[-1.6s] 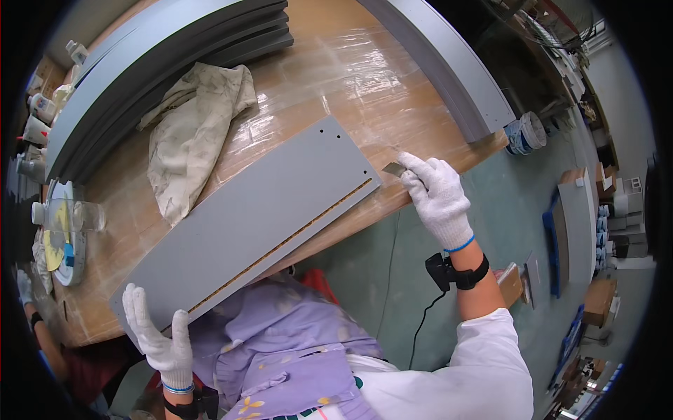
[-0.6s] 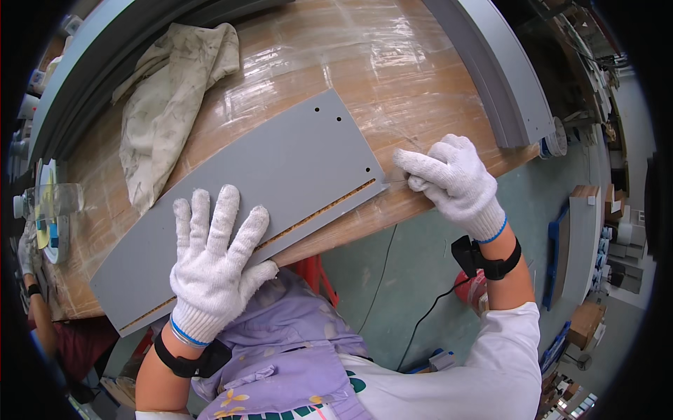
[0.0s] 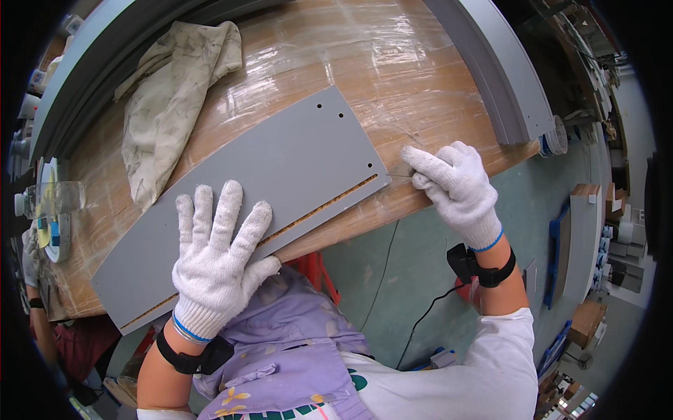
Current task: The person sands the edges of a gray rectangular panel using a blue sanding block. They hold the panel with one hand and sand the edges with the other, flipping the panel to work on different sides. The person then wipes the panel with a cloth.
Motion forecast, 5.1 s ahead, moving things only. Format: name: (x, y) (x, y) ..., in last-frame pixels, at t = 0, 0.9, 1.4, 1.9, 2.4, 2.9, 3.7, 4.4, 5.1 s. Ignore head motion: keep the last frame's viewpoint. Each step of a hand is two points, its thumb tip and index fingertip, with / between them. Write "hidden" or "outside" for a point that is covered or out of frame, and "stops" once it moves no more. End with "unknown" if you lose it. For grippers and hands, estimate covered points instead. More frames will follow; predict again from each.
gray grooved panel: (244, 200) (240, 203) (240, 205) (236, 206) (232, 207) (227, 215) (181, 253) (159, 260) (143, 273)
thin metal blade: (404, 176) (391, 193) (364, 207) (409, 175) (437, 157) (438, 143) (257, 201) (180, 198) (131, 256)
right hand: (422, 180)/(407, 154) (396, 220)/(399, 180) (373, 231)/(376, 204) (405, 202)/(416, 175) (432, 180)/(412, 182) (446, 166)/(429, 158) (277, 225)/(273, 215) (197, 223)/(191, 204) (150, 282)/(128, 258)

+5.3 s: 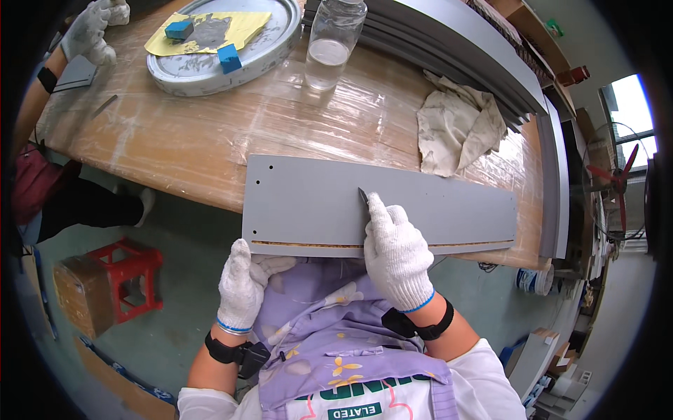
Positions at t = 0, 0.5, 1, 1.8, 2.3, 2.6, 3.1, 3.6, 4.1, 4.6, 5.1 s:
gray grooved panel: (397, 208) (388, 223) (383, 230) (382, 231) (402, 224) (417, 213) (426, 212) (418, 202) (413, 194) (416, 183) (416, 183)
thin metal blade: (365, 201) (492, 205) (460, 208) (456, 210) (467, 196) (231, 236) (281, 195) (292, 238) (307, 246) (294, 250) (294, 251)
left hand: (237, 243)/(270, 233) (240, 260)/(266, 247) (242, 275)/(263, 260) (240, 276)/(259, 259) (250, 277)/(275, 258) (260, 280)/(280, 266) (279, 287)/(293, 264) (275, 286)/(283, 255) (245, 278)/(276, 249) (236, 275)/(277, 250) (233, 275)/(278, 250)
right hand: (378, 231)/(377, 195) (484, 216)/(495, 198) (455, 228)/(468, 204) (456, 230)/(466, 207) (460, 214)/(469, 197) (263, 254)/(244, 225) (290, 236)/(272, 207) (308, 273)/(279, 249) (327, 273)/(294, 250) (326, 258)/(282, 253) (326, 258)/(284, 254)

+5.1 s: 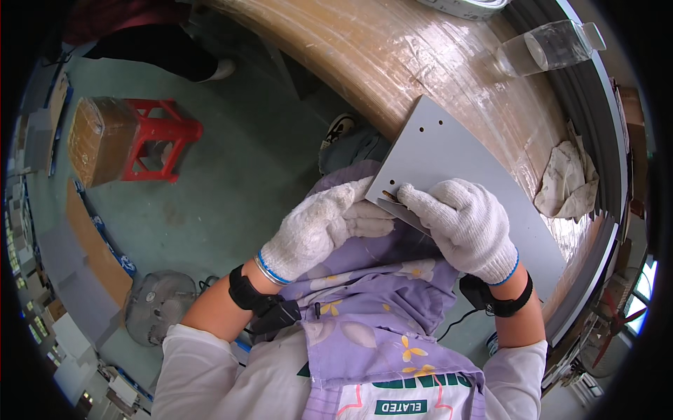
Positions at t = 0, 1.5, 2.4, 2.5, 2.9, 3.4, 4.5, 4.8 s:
gray grooved panel: (498, 199) (469, 200) (469, 200) (469, 200) (462, 196) (458, 174) (482, 191) (506, 213)
thin metal blade: (392, 196) (533, 206) (531, 117) (530, 114) (530, 114) (530, 114) hidden hidden
left hand: (339, 189)/(382, 186) (387, 170)/(382, 105) (457, 267)/(461, 217) (493, 246)/(507, 179) (406, 147)/(405, 80) (347, 181)/(335, 124) (390, 158)/(407, 145) (412, 178)/(426, 164)
right hand: (437, 224)/(406, 197) (535, 231)/(536, 214) (523, 161)/(533, 145) (470, 184)/(488, 150) (546, 265)/(558, 260) (544, 273)/(553, 266) outside outside

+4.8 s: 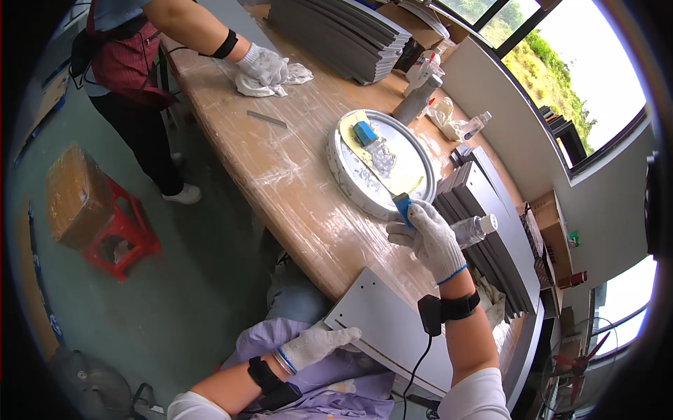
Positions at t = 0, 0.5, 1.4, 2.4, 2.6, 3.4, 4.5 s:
blue sanding block: (405, 208) (355, 292) (307, 318) (395, 256) (387, 263) (406, 261) (402, 261)
left hand: (354, 332)/(362, 322) (368, 336)/(372, 330) (377, 343)/(378, 336) (394, 384)/(399, 369) (394, 385)/(398, 371) (388, 385)/(392, 365) (385, 379)/(386, 361)
right hand: (409, 210)/(399, 206) (364, 303)/(350, 269) (323, 318)/(296, 312) (399, 248)/(382, 236) (388, 256)/(371, 244) (407, 268)/(398, 234) (406, 267)/(402, 235)

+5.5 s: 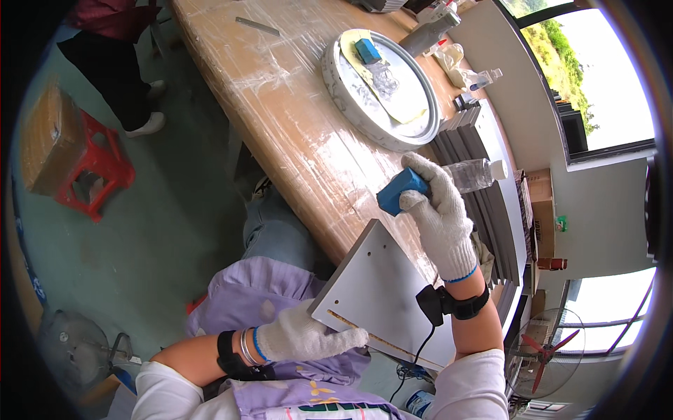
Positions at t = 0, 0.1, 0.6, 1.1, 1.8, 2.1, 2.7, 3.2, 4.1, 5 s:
gray grooved panel: (397, 307) (396, 306) (398, 309) (390, 298) (392, 305) (391, 310) (388, 311) (388, 304) (377, 297) (381, 297)
blue sanding block: (402, 192) (401, 202) (406, 203) (383, 206) (349, 230) (345, 237) (329, 241) (342, 231) (370, 212) (391, 240)
left hand: (361, 339)/(366, 317) (359, 340)/(365, 318) (342, 331)/(347, 311) (344, 303)/(346, 292) (354, 302)/(353, 301) (352, 301)/(349, 303) (352, 295)/(349, 303) (352, 297)/(351, 302) (339, 299)/(344, 288) (330, 297)/(340, 289)
right hand: (402, 201)/(404, 163) (404, 207)/(405, 168) (427, 199)/(406, 178) (384, 215)/(390, 180) (360, 239)/(350, 202) (352, 255)/(336, 215) (348, 259)/(315, 225) (359, 237)/(342, 202) (369, 221)/(372, 189) (390, 247)/(401, 222)

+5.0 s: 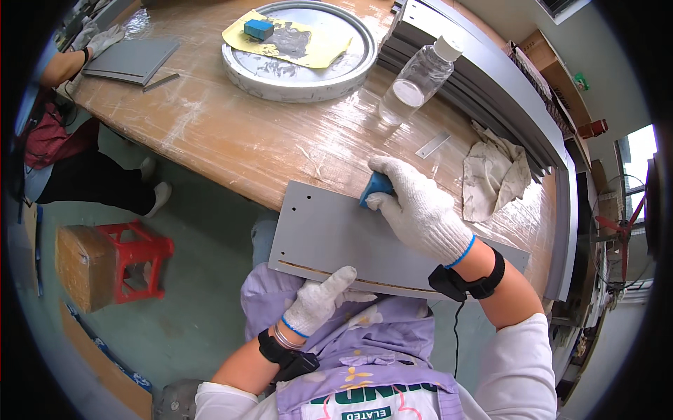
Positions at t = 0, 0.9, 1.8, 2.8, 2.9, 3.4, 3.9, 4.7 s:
gray grooved panel: (405, 250) (419, 261) (413, 264) (404, 261) (403, 262) (394, 256) (393, 252) (393, 242)
blue sanding block: (376, 189) (443, 214) (520, 244) (538, 253) (531, 253) (528, 263) (520, 282) (504, 315)
left hand: (348, 272)/(361, 258) (332, 267)/(347, 262) (315, 263)/(329, 254) (294, 256)/(302, 244) (294, 256)/(301, 243) (283, 254)/(292, 241) (282, 250)/(291, 238) (285, 246)/(294, 236)
right hand: (377, 198)/(380, 165) (448, 227)/(457, 199) (515, 248)/(523, 227) (536, 257)/(544, 240) (532, 256)/(540, 239) (530, 266)/(538, 254) (520, 284)/(529, 271) (503, 318)/(513, 307)

